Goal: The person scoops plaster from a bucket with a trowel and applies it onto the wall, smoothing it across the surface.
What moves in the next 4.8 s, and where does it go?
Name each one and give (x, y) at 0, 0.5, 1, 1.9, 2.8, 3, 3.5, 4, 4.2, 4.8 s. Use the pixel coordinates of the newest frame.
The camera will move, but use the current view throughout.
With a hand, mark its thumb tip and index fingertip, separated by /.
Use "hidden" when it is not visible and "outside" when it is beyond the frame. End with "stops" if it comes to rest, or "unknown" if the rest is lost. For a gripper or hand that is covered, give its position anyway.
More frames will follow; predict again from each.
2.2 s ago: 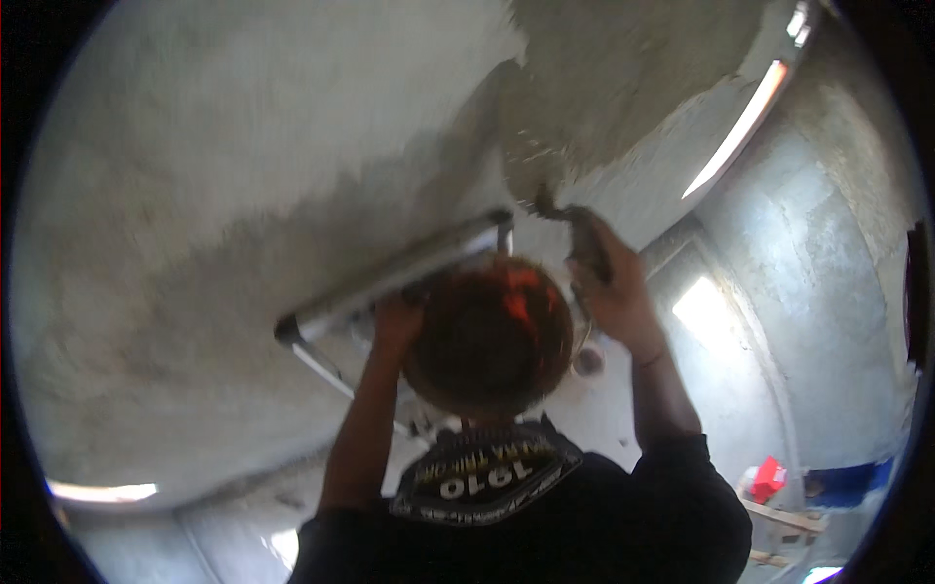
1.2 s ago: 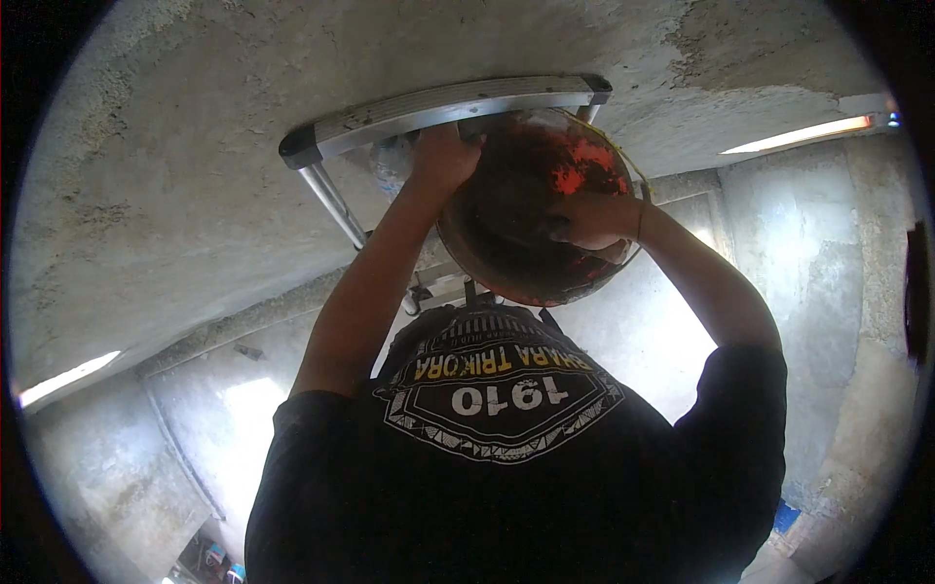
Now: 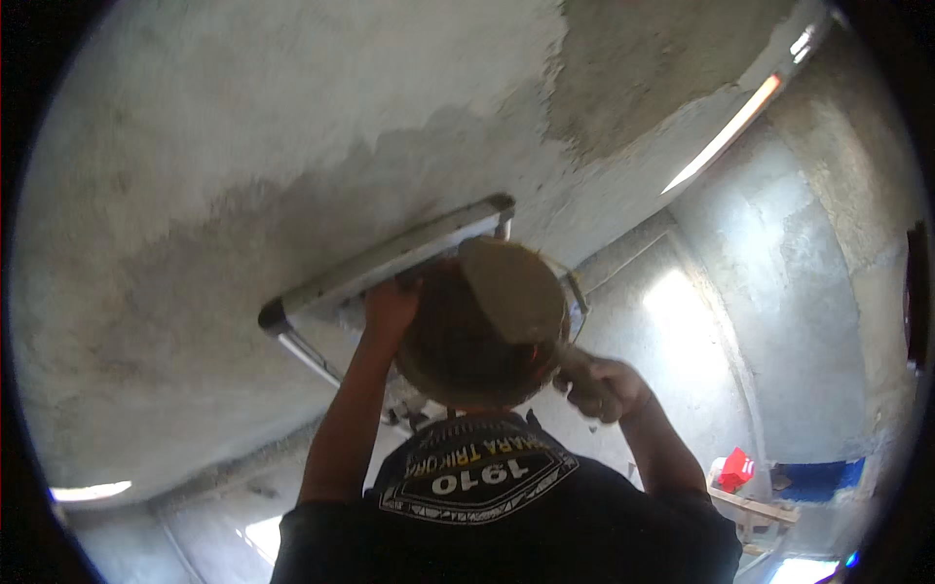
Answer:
pointed plastering trowel: (529, 312) (543, 247) outside (633, 11) outside outside outside outside outside outside
right hand: (597, 366)/(553, 355) (632, 314)/(579, 281) (661, 127)/(662, 75) (620, 105)/(624, 73) (598, 68)/(621, 34) (594, 111)/(615, 70) (615, 26)/outside (637, 16)/outside (637, 75)/(643, 46) (566, 108)/(578, 56)

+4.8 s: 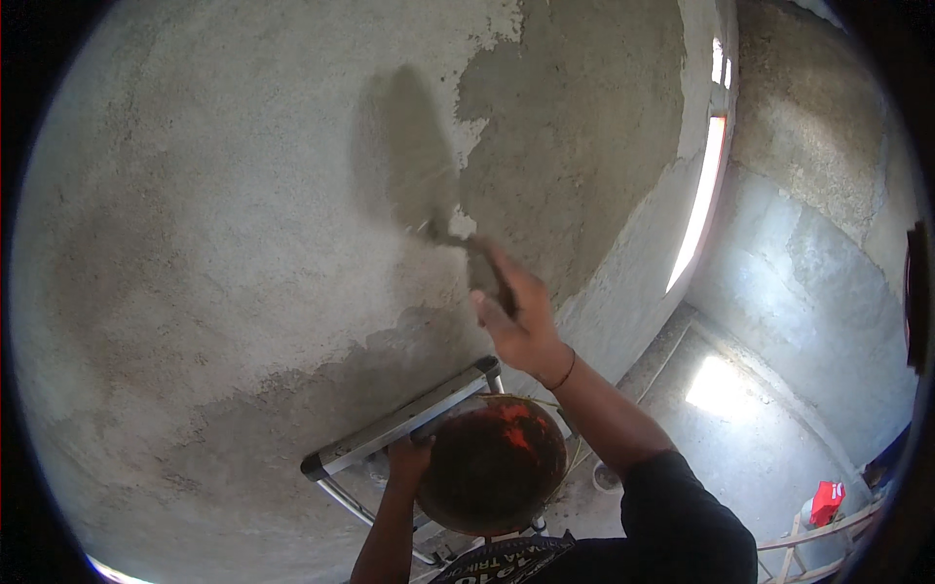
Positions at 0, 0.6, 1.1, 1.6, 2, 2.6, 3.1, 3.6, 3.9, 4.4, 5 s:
pointed plastering trowel: (428, 190) (416, 342) (509, 471) (493, 483) (520, 491) (547, 442) (511, 274) (468, 228) (505, 218) (456, 249) (488, 255)
right hand: (480, 291)/(484, 243) (497, 411)/(482, 367) (555, 476)/(544, 462) (516, 483)/(516, 474) (537, 475)/(537, 480) (619, 452)/(577, 461) (542, 368)/(542, 319) (485, 322)/(497, 278) (510, 307)/(520, 268) (493, 342)/(493, 298) (501, 344)/(505, 303)

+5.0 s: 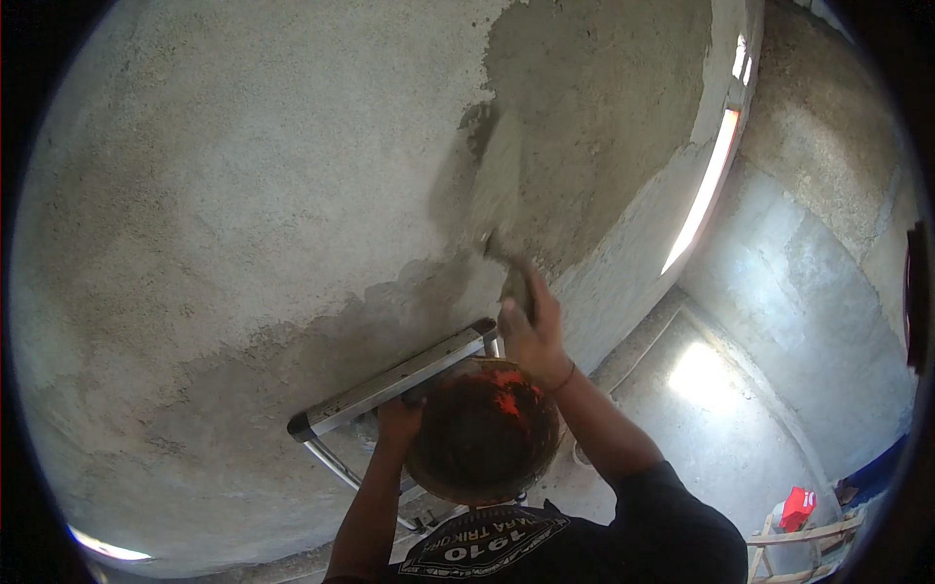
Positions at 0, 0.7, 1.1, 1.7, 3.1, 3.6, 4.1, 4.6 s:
pointed plastering trowel: (497, 212) (438, 383) (523, 431) (500, 429) (544, 396) (539, 324) (492, 270) (487, 244)
right hand: (504, 305)/(510, 262) (516, 424)/(506, 375) (586, 433)/(568, 419) (525, 429)/(525, 424) (610, 422)/(574, 429) (598, 392)/(555, 370) (527, 345)/(529, 305) (514, 322)/(520, 284)

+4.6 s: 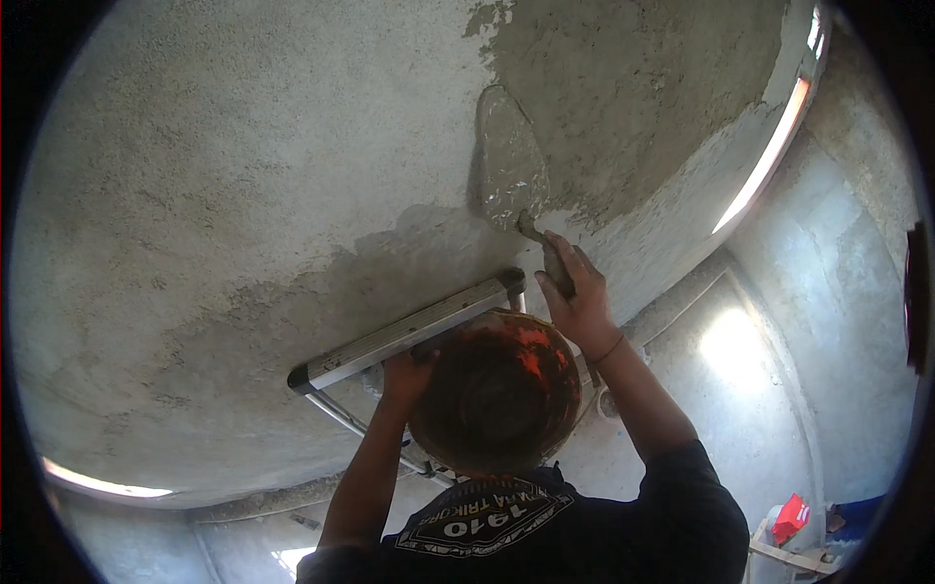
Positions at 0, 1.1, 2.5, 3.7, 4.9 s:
pointed plastering trowel: (517, 181) (536, 211) (469, 197) (495, 181) (554, 171)
right hand: (544, 277)/(554, 233) (566, 280)/(569, 247) (521, 281)/(521, 242) (528, 267)/(530, 235) (557, 260)/(566, 239)

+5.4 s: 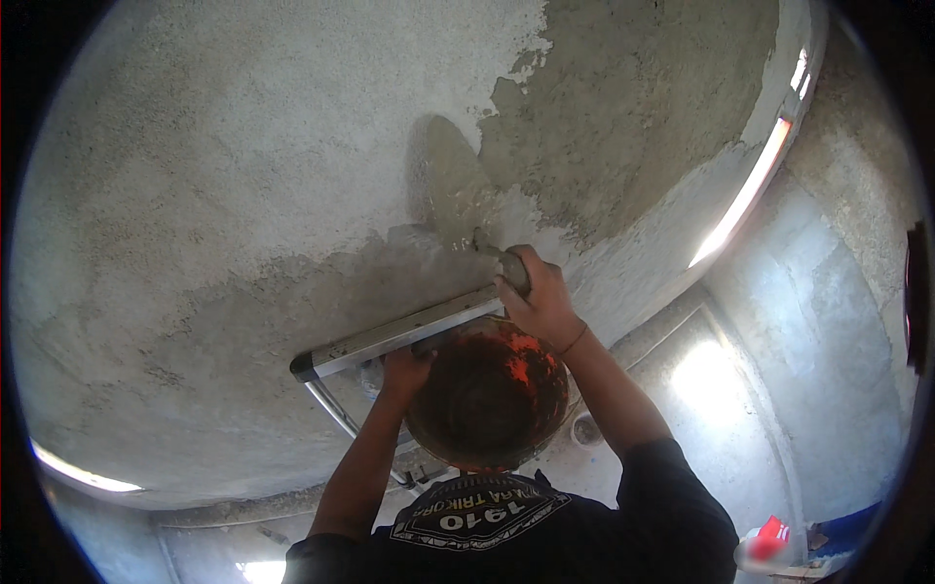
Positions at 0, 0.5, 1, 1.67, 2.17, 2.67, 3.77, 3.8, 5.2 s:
pointed plastering trowel: (465, 204) (493, 147) (517, 151) (499, 193) (498, 191) (533, 175) (512, 329) (515, 352) (498, 425)
right hand: (502, 278)/(510, 252) (500, 232)/(520, 213) (517, 239)/(533, 228) (508, 269)/(524, 253) (505, 267)/(522, 252) (512, 259)/(529, 244) (572, 370)/(569, 334) (590, 382)/(579, 350) (551, 406)/(548, 412)

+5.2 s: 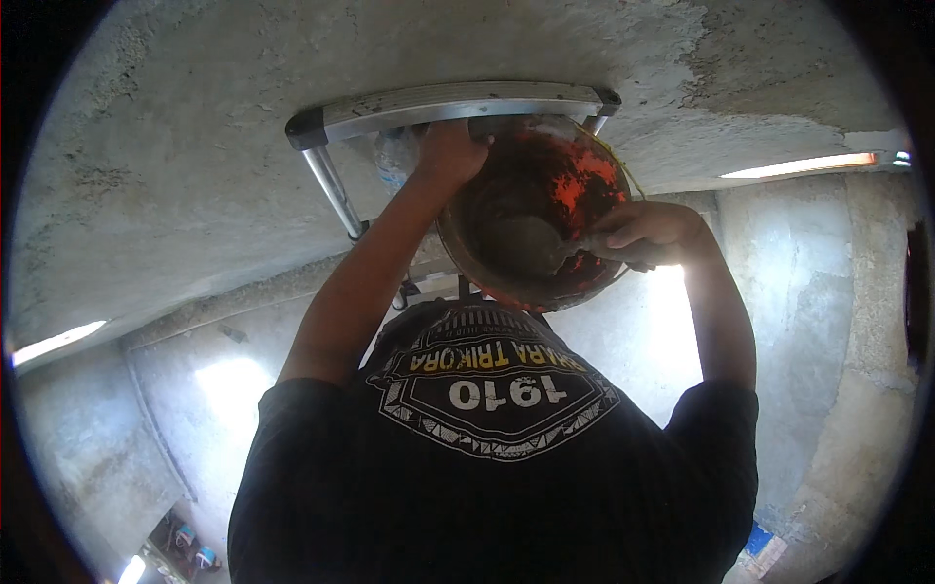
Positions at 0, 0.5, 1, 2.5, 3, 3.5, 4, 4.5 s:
pointed plastering trowel: (538, 247) (668, 167) (740, 54) outside (706, 12) outside outside outside
left hand: (494, 137)/(474, 102) (485, 143)/(464, 102) (475, 142)/(456, 104) (483, 140)/(464, 99) (482, 139)/(464, 101) (483, 136)/(469, 99) (477, 141)/(462, 103) (474, 137)/(458, 101)
right hand: (612, 250)/(595, 252) (676, 248)/(643, 227) (698, 128)/(735, 105) (675, 65)/(711, 35) (677, 97)/(708, 63) (691, 82)/(720, 45) (705, 83)/(732, 45) (690, 55)/(715, 30)

